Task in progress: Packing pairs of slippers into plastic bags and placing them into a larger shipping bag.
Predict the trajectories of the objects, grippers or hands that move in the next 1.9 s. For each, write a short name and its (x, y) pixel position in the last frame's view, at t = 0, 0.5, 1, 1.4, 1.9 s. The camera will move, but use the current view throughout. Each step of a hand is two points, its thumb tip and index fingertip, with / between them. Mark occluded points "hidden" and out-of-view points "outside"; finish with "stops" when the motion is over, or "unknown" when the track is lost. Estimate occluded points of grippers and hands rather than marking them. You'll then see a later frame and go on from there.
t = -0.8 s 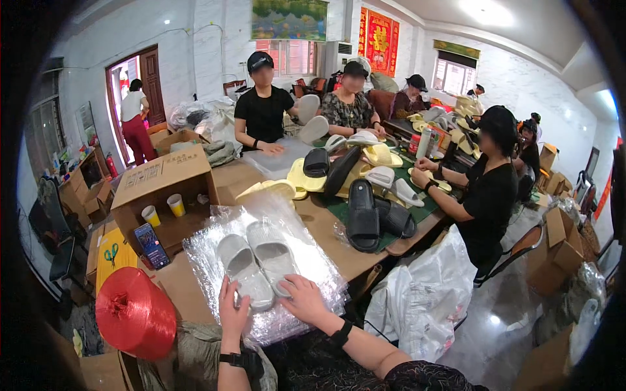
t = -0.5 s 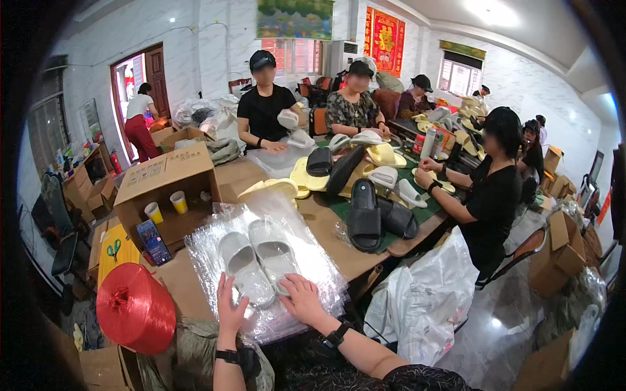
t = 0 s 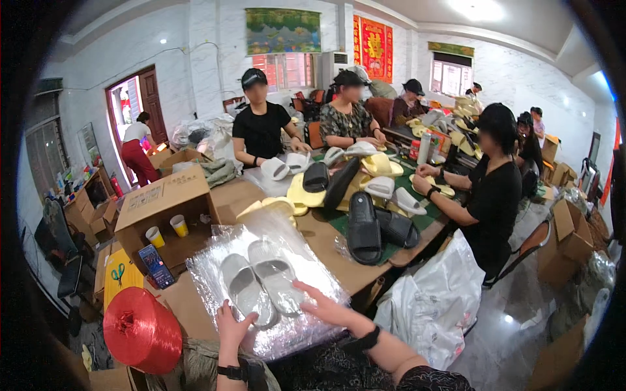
left hand: (256, 316)/(225, 300) (262, 315)/(232, 300) (252, 312)/(227, 298) (253, 311)/(228, 296) (264, 305)/(251, 294)
right hand: (302, 302)/(300, 278) (294, 310)/(295, 274) (272, 270)/(273, 263) (294, 301)/(303, 284) (301, 300)/(310, 283)

